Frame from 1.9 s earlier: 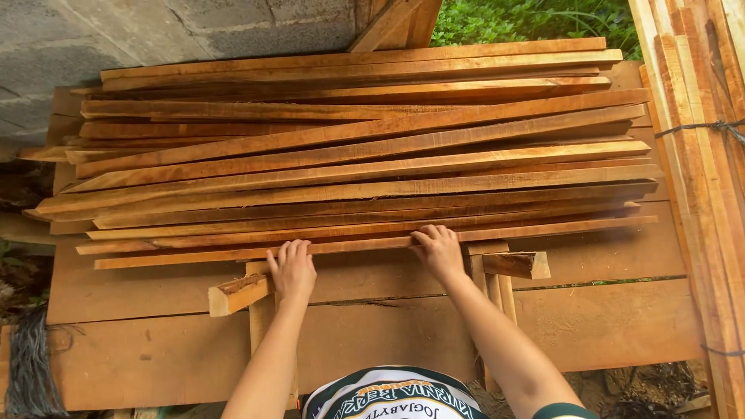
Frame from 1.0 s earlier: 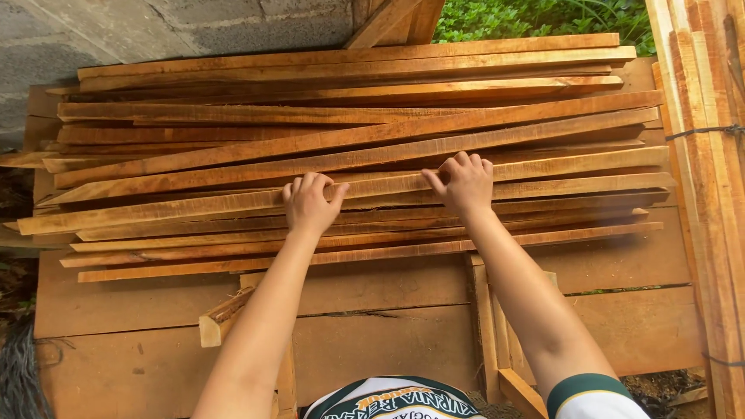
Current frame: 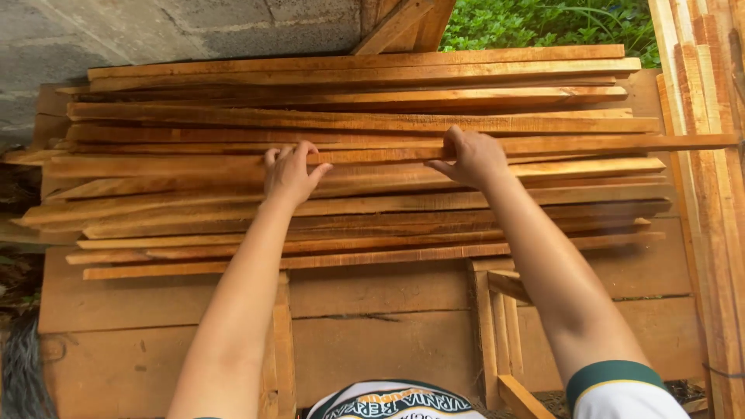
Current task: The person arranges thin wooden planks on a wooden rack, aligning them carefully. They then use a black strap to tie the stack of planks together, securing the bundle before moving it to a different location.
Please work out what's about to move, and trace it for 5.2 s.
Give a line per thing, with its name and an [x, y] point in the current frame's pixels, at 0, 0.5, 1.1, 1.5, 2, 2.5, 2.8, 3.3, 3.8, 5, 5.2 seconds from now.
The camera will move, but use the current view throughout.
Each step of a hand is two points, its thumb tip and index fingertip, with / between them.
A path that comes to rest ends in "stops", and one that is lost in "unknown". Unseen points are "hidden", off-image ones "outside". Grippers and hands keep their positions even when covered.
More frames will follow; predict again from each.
thin orange-brown wooden plank: [384, 155] [386, 286] [370, 306] [367, 303] [376, 360] [375, 372] [377, 370] [372, 371] [373, 369] [372, 369] [379, 370]
left hand: [327, 167]/[312, 155] [316, 309]/[302, 289] [322, 326]/[320, 307] [329, 319]/[324, 302] [343, 372]/[329, 358] [346, 388]/[335, 372] [346, 387]/[334, 371] [341, 388]/[335, 370] [342, 385]/[335, 367] [342, 394]/[336, 374] [347, 398]/[339, 377]
right hand: [429, 164]/[449, 148] [453, 295]/[479, 293] [411, 324]/[417, 301] [409, 321]/[414, 297] [411, 373]/[419, 355] [413, 386]/[422, 370] [411, 384]/[422, 369] [410, 386]/[422, 374] [409, 391]/[424, 374] [404, 392]/[418, 373] [411, 395]/[425, 376]

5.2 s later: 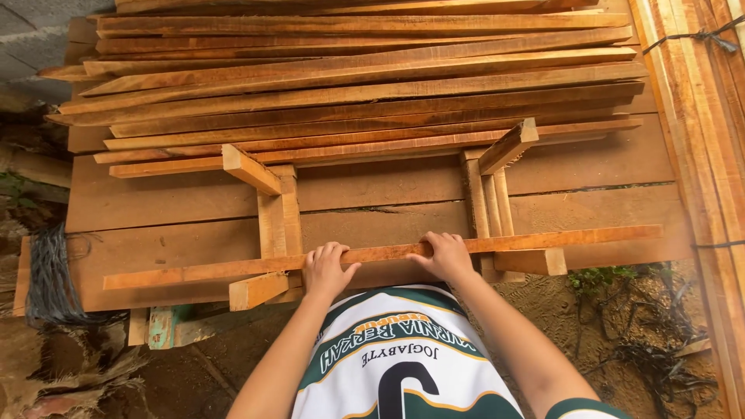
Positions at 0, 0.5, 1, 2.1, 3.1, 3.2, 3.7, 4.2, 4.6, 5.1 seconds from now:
thin tan wooden plank: [375, 91] [375, 91] [375, 91] [366, 83] [370, 179] [372, 183] [365, 199] [371, 219] [375, 242] [373, 244]
left hand: [355, 267]/[346, 251] [352, 245]/[342, 247] [333, 42]/[327, 31] [325, 90]/[320, 79] [326, 191]/[325, 178] [327, 196]/[328, 182] [329, 211]/[329, 195] [350, 231]/[337, 215] [356, 265]/[341, 239] [356, 267]/[345, 243]
right hand: [412, 258]/[424, 243] [405, 247]/[414, 248] [395, 45]/[410, 20] [417, 80]/[423, 67] [402, 181]/[412, 168] [398, 185]/[404, 171] [398, 199]/[402, 183] [398, 218]/[402, 208] [402, 243]/[408, 234] [382, 252]/[396, 238]

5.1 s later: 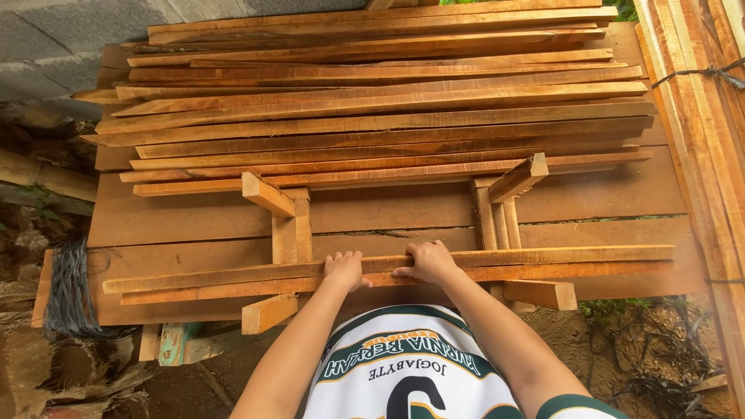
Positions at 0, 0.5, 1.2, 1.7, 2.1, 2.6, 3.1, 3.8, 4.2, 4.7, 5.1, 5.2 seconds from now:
thin orange-brown wooden plank: [390, 278] [390, 278] [390, 278] [390, 278] [390, 278] [390, 278] [390, 278] [390, 278] [390, 278] [384, 260] [384, 255] [382, 248]
thin tan wooden plank: [387, 263] [386, 256] [384, 253] [385, 259] [384, 261] [379, 261] [379, 258] [382, 259] [384, 260] [378, 238] [380, 270] [379, 269]
left hand: [368, 285]/[358, 260] [370, 284]/[356, 265] [366, 284]/[358, 259] [365, 284]/[363, 255] [366, 283]/[363, 253] [367, 281]/[360, 256] [365, 283]/[359, 256] [366, 283]/[360, 255] [368, 284]/[361, 256] [359, 268]/[352, 234] [361, 285]/[353, 270] [361, 283]/[355, 269]
right hand: [396, 272]/[410, 258] [391, 266]/[410, 261] [395, 264]/[399, 248] [395, 266]/[404, 258] [392, 263]/[405, 257] [388, 266]/[406, 258] [392, 261]/[402, 249] [385, 265]/[406, 260] [386, 275]/[408, 260] [392, 267]/[397, 231] [398, 285]/[405, 267] [400, 283]/[403, 263]

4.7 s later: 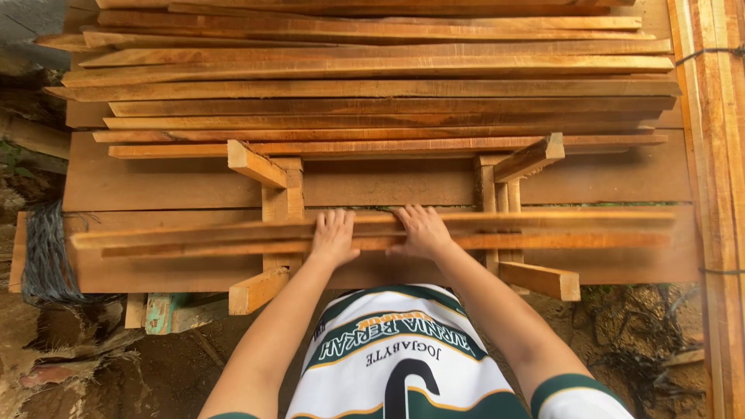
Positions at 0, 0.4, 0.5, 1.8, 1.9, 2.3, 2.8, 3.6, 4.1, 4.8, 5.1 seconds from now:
thin tan wooden plank: [377, 223] [378, 257] [377, 255] [380, 259] [382, 258] [382, 259] [383, 260] [388, 263] stops
thin golden-orange wooden plank: [387, 147] [387, 147] [387, 147] [387, 147] [387, 147] [387, 147] [387, 147] [399, 140] [404, 131] [408, 168] [404, 183]
left hand: [355, 251]/[349, 216] [357, 271]/[349, 254] [357, 268]/[352, 253] [360, 268]/[350, 228] [361, 266]/[350, 236] [361, 266]/[349, 238] [361, 268]/[346, 240] [359, 155]/[347, 132] [332, 143]/[329, 129] [361, 183]/[348, 155] [356, 199]/[349, 170]
right hand: [390, 253]/[398, 215] [396, 272]/[404, 254] [398, 269]/[402, 248] [390, 243]/[393, 237] [387, 245]/[392, 239] [379, 253]/[395, 240] [377, 249]/[396, 241] [422, 154]/[427, 131] [429, 137]/[439, 119] [448, 188]/[461, 161] [451, 199]/[459, 175]

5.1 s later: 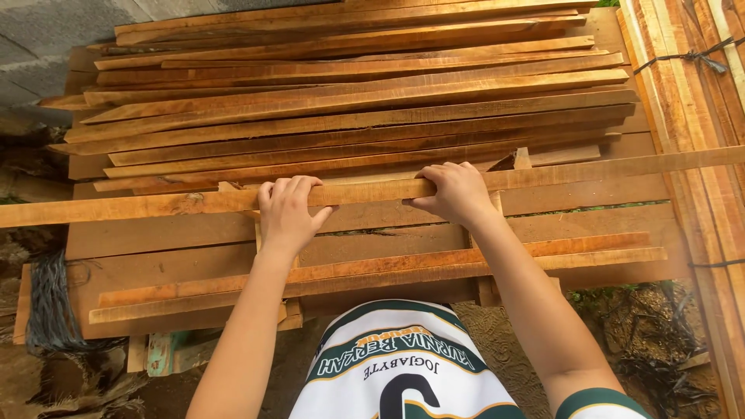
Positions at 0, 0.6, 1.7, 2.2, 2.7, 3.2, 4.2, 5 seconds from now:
thin golden-orange wooden plank: [372, 192] [363, 209] [368, 216] [370, 239] [374, 240] [369, 240] [362, 230] [365, 234]
left hand: [329, 210]/[320, 184] [342, 225]/[339, 205] [344, 237]/[331, 222] [358, 268]/[331, 237] [352, 295]/[347, 259] stops
right hand: [416, 202]/[422, 181] [409, 220]/[409, 200] [385, 221]/[397, 219] [388, 239]/[398, 234] [389, 240]/[400, 236] [382, 246]/[394, 237] [379, 243]/[381, 228] [376, 241]/[387, 236]

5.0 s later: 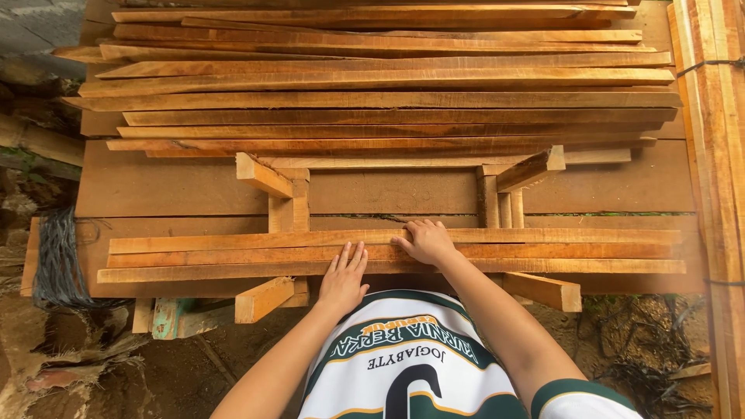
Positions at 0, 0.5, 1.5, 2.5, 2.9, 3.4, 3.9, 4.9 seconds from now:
thin orange-brown wooden plank: [388, 251] [388, 251] [388, 251] [388, 251] [388, 251] [394, 247] [390, 219] [387, 244]
thin tan wooden plank: [390, 267] [390, 267] [373, 268] [386, 220] [383, 237] [389, 233] [389, 233] [382, 258]
thin golden-orange wooden plank: [392, 236] [395, 237] [395, 243] [395, 243] [395, 243] [395, 243] [395, 243] [391, 275]
left hand: [365, 288]/[364, 252] [358, 277]/[364, 249] [353, 267]/[365, 248] [367, 229]/[357, 212] [367, 290]/[362, 241] [344, 256]/[363, 235] [371, 245]/[358, 211] [354, 284]/[350, 231]
right hand: [396, 237]/[406, 231] [398, 270]/[407, 233] [422, 267]/[411, 245] [404, 229]/[410, 215] [396, 278]/[407, 232] [435, 260]/[423, 239] [421, 225]/[425, 210] [405, 287]/[414, 231]

